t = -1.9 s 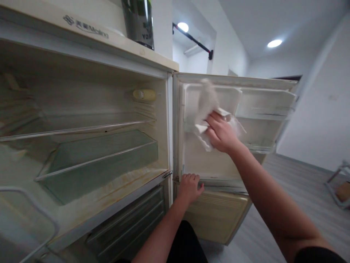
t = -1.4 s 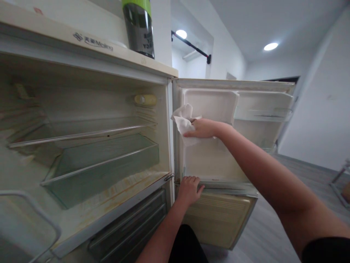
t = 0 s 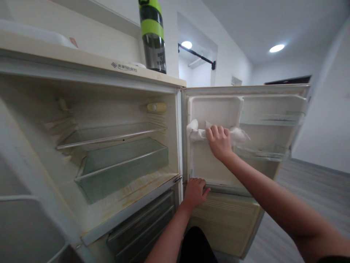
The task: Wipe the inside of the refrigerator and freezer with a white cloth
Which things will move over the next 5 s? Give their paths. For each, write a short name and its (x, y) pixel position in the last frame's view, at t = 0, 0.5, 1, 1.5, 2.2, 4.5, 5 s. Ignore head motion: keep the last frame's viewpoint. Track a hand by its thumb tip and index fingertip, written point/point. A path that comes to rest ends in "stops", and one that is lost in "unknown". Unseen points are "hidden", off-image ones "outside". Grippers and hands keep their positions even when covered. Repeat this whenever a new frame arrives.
white cloth: (211, 131) (205, 134) (219, 136) (219, 126) (220, 113) (259, 107) (259, 109)
left hand: (210, 191)/(205, 189) (208, 193)/(202, 192) (213, 187)/(208, 184) (213, 185)/(209, 182) (209, 190)/(205, 188) (207, 189)/(202, 191) (206, 190)/(202, 191)
right hand: (209, 135)/(207, 132) (202, 139)/(196, 130) (222, 139)/(221, 133) unknown

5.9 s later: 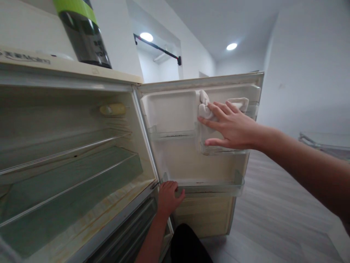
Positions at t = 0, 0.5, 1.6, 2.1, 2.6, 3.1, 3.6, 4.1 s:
white cloth: (211, 108) (210, 106) (228, 115) (229, 118) (205, 141) (222, 142) (210, 139) (216, 143)
right hand: (207, 137)/(199, 116) (212, 119)/(206, 109) (239, 115)/(236, 108) (235, 120)/(233, 105) (208, 141)/(204, 135) (230, 138)/(231, 136) (212, 140)/(212, 141) (218, 146)/(216, 147)

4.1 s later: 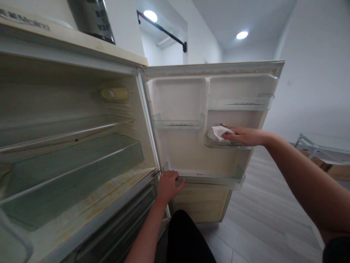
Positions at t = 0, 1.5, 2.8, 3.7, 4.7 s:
white cloth: (220, 134) (240, 150) (175, 139) (169, 146) (187, 159)
right hand: (223, 137)/(220, 139) (236, 153)/(240, 141) (166, 155)/(165, 140) (173, 156)/(169, 150) (191, 161)/(185, 157)

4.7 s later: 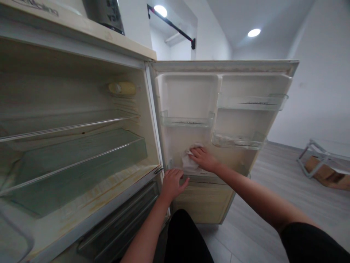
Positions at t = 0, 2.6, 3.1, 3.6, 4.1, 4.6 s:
white cloth: (191, 159) (185, 190) (196, 202) (194, 168) (179, 175) (233, 180)
left hand: (188, 178)/(183, 180) (176, 195)/(174, 197) (207, 229)/(204, 227) (191, 216)/(191, 208) (174, 196)/(174, 188) (184, 182)/(185, 174)
right hand: (195, 161)/(189, 157) (186, 193)/(181, 194) (197, 214)/(200, 225) (178, 169)/(179, 167) (182, 184)/(182, 174) (238, 182)/(235, 176)

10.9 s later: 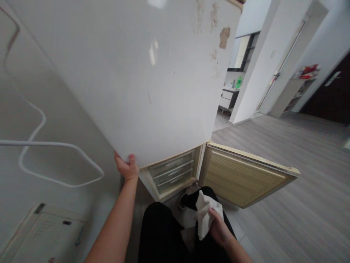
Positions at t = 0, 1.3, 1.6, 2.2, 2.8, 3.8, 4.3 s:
white cloth: (207, 213) (213, 211) (214, 213) (220, 206) (194, 199) hidden (168, 173)
white freezer drawer: (173, 164) (172, 163) (177, 168) (180, 178) (180, 178) (178, 179) (182, 177)
left hand: (132, 156)/(117, 151) (169, 159)/(171, 159) (176, 176)/(176, 177) (185, 195)/(186, 194) (193, 206)/(193, 207) (178, 197)/(174, 197) (176, 200)/(172, 198)
right hand: (209, 209)/(203, 205) (218, 205)/(210, 207) (219, 204)/(211, 206) (224, 198)/(220, 198) (190, 201)/(187, 204) unknown

